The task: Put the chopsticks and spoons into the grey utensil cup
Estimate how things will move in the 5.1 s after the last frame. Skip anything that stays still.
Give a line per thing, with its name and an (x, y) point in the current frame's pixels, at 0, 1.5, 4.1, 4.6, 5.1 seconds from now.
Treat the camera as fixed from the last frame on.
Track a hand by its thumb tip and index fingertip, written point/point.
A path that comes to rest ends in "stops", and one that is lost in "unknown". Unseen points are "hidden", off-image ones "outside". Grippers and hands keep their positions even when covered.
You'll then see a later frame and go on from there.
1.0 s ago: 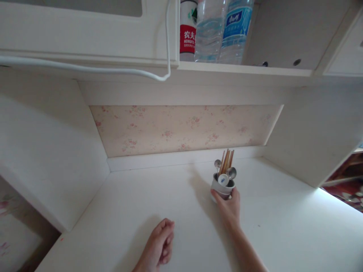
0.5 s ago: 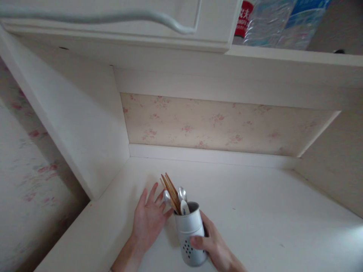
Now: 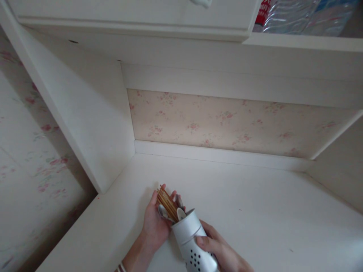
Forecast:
grey perforated utensil cup: (193, 243) (190, 239) hidden (207, 236) (206, 242)
bunch of wooden chopsticks: (168, 204) (158, 201) (165, 160) (148, 175) (150, 172)
white ceramic spoon: (181, 215) (169, 213) hidden hidden hidden
metal spoon: (163, 212) (159, 213) (161, 172) (161, 173) (159, 173)
metal spoon: (179, 202) hidden hidden (164, 170) (164, 169)
left hand: (161, 191)/(164, 185) (159, 189)/(165, 188) (171, 164)/(168, 163) (165, 155)/(162, 154) unknown

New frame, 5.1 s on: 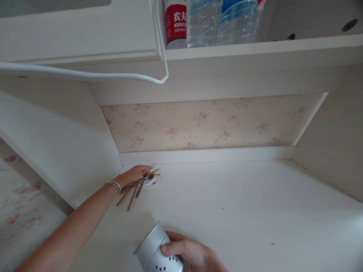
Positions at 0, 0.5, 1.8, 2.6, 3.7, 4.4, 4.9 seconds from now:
grey perforated utensil cup: (157, 252) (160, 254) (167, 166) stops
right hand: (165, 257)/(150, 244) (168, 255)/(154, 238) (165, 170)/(174, 160) (154, 239)/(169, 260) (159, 232)/(161, 254) (160, 236)/(161, 254) (159, 238)/(161, 255)

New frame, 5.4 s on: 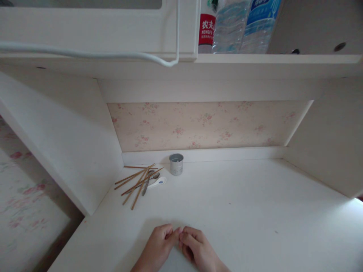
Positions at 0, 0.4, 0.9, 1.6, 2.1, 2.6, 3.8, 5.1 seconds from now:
left hand: (181, 229)/(171, 242) (181, 228)/(172, 242) (181, 229)/(171, 243) (181, 229)/(172, 243) (181, 228)/(173, 244) (181, 227)/(174, 244) (181, 228)/(172, 243) (158, 170)/(152, 166)

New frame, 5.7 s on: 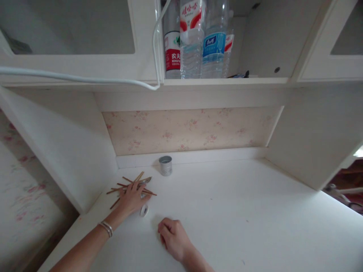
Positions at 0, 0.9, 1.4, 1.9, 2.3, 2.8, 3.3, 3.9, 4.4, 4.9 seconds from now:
grey perforated utensil cup: (166, 165) (166, 165) (166, 165) (167, 171) (168, 176) (178, 215) stops
bunch of wooden chopsticks: (128, 190) (123, 209) (113, 220) (106, 221) (109, 222) (109, 226) stops
white ceramic spoon: (144, 209) (139, 231) (128, 257) (129, 253) stops
metal spoon: (142, 184) hidden hidden (122, 233) stops
metal spoon: (147, 181) (148, 196) (142, 207) stops
wooden chopstick: hidden hidden hidden hidden hidden hidden hidden (144, 177) (175, 192) (182, 194)
left hand: (149, 195)/(146, 186) (144, 210)/(144, 199) (136, 227)/(138, 209) (119, 221)/(123, 216) (121, 222)/(125, 220) (115, 234)/(120, 224) (110, 237)/(119, 229) (149, 184)/(148, 182) (177, 197)/(177, 199) (176, 200)/(175, 199)
right hand: (162, 226)/(161, 238) (162, 221)/(160, 233) (162, 202)/(160, 203) unknown

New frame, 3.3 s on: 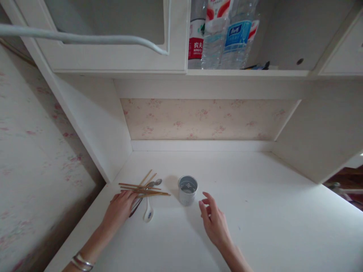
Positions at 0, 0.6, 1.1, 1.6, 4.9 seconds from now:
wooden chopstick: hidden (165, 154) (187, 171) (193, 173) hidden
left hand: (134, 199)/(139, 195) (169, 160)/(167, 160) (188, 175)/(188, 177) (188, 177)/(187, 177) unknown
right hand: (202, 204)/(201, 195) (221, 216)/(219, 208) (220, 216)/(216, 211) (221, 216)/(216, 212) (193, 169)/(192, 170)

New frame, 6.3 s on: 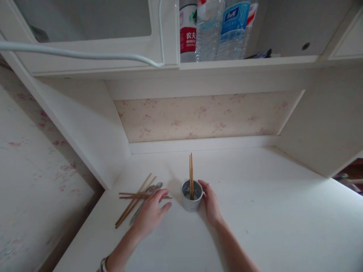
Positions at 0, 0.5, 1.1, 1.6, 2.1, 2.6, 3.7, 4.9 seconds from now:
wooden chopstick: (142, 194) (148, 183) (155, 170) (185, 164) (190, 174) (191, 175) stops
wooden chopstick: (144, 197) (144, 197) (144, 197) (144, 197) (144, 197) (144, 197) (140, 198) (200, 165)
right hand: (208, 184)/(197, 182) (209, 184)/(198, 183) (209, 184)/(198, 183) (209, 183)/(199, 184) (208, 183)/(198, 183) (208, 184)/(199, 184) (139, 203)/(140, 205) (195, 167)/(198, 157)

